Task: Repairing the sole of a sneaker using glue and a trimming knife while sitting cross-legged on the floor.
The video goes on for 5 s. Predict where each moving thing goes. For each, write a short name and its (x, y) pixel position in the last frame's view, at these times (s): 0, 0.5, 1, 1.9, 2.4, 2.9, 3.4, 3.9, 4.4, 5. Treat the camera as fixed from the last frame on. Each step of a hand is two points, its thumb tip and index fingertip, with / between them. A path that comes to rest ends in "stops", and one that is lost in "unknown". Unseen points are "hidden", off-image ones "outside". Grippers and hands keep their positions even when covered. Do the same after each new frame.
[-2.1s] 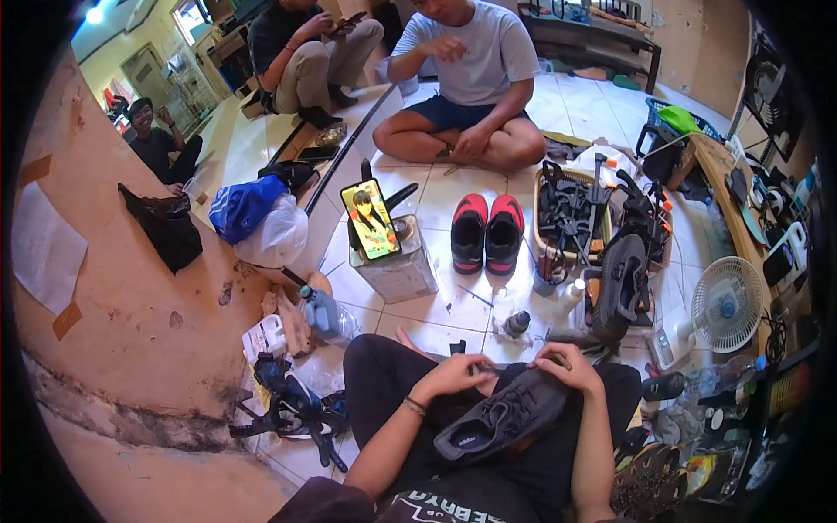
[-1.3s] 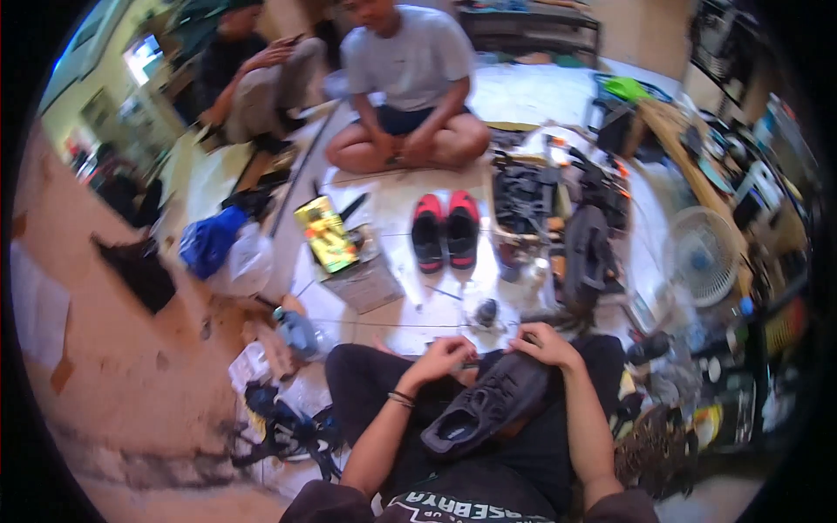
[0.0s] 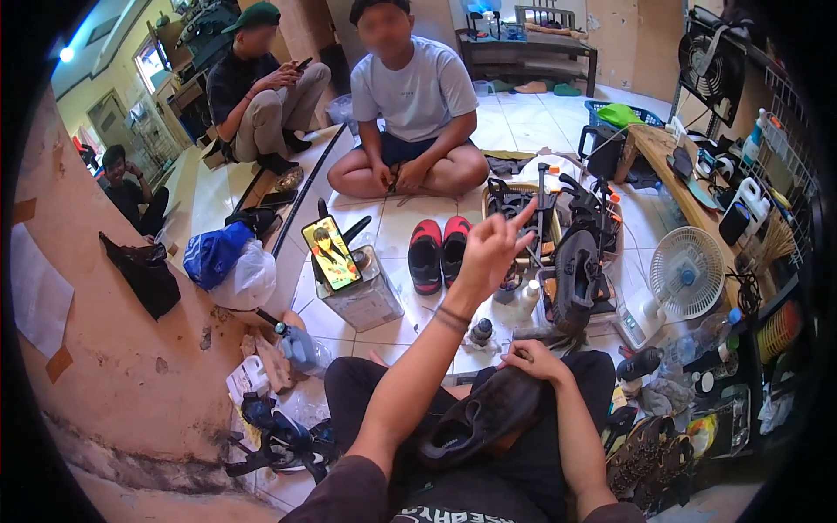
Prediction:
slim trimming knife: hidden (521, 357) (520, 359) (521, 360) (511, 365) (499, 374) (500, 372) (516, 378) (509, 376) (518, 378)
left hand: (517, 245)/(501, 253) (469, 369)/(467, 376) (475, 369)/(472, 375) (476, 370)/(473, 376) (475, 366)/(479, 373) (477, 365)/(465, 372) (474, 368)/(455, 375) (485, 389)/(463, 378) (484, 386)/(467, 377) (484, 393)/(465, 379)
right hand: (505, 357)/(511, 362) (503, 363)/(511, 363) (501, 368)/(507, 362) (503, 366)/(508, 362) (494, 360)/(497, 355) (478, 371)/(482, 367) (477, 372)/(482, 364) (490, 388)/(489, 385) stops

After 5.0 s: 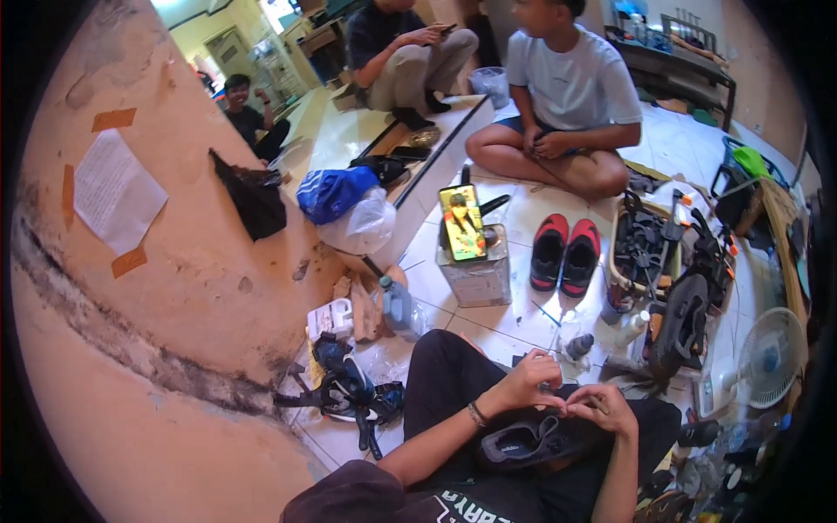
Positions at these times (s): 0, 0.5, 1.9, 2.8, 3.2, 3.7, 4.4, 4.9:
slim trimming knife: (596, 404) (600, 408) (602, 415) (584, 425) (581, 419) (592, 420) (592, 415) (601, 417)
left hand: (561, 408)/(549, 388) (578, 419)/(580, 390) (560, 419)/(548, 398) (560, 426)/(547, 416) (564, 412)/(553, 414) (561, 410)/(547, 408) (559, 407)/(547, 404) (552, 401)/(540, 400)
right hand: (573, 405)/(570, 401) (583, 424)/(579, 417) (571, 422)/(567, 412) (560, 429)/(562, 419) (562, 419)/(565, 410) (563, 416)/(566, 407) (567, 414)/(572, 405) (579, 417)/(583, 416)

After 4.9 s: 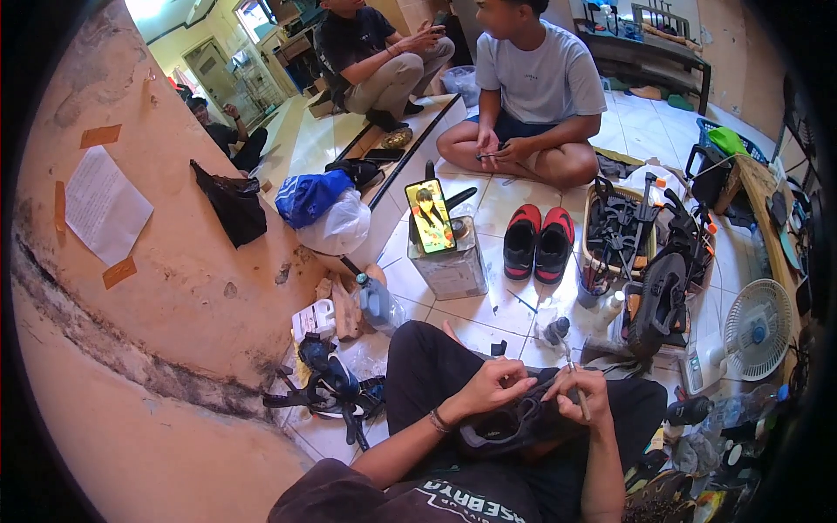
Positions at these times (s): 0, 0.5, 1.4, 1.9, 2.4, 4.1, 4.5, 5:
dark gray knit sneaker: (526, 416) (524, 421) (522, 419) (524, 418) (525, 417) (516, 388) (410, 370) (365, 316)
slim trimming knife: (581, 397) (566, 397) (535, 403) (533, 405) (530, 402) hidden outside outside
left hand: (530, 384)/(518, 384) (538, 404)/(538, 389) (524, 383)/(535, 369) (523, 382)/(532, 369) (521, 381)/(530, 370) (480, 395)/(491, 362) (362, 396)/(438, 366) (378, 375)/(374, 332)
right hand: (558, 398)/(562, 397) (545, 402)/(544, 387) (522, 401)/(528, 386) (520, 403)/(525, 383) (516, 403)/(523, 385) outside unknown

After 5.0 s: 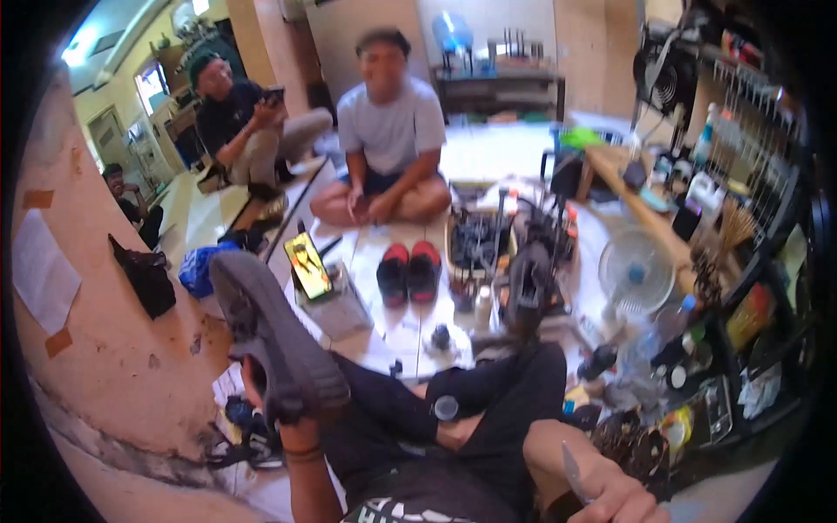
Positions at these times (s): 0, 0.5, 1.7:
dark gray knit sneaker: (277, 337) (326, 344) (403, 349)
slim trimming knife: (574, 476) (525, 411) hidden
left hand: (296, 383)/(287, 352) (298, 364)/(310, 350) (393, 383)/(365, 346)
right hand: outside (603, 462)/(597, 474) (481, 277)/(455, 282)

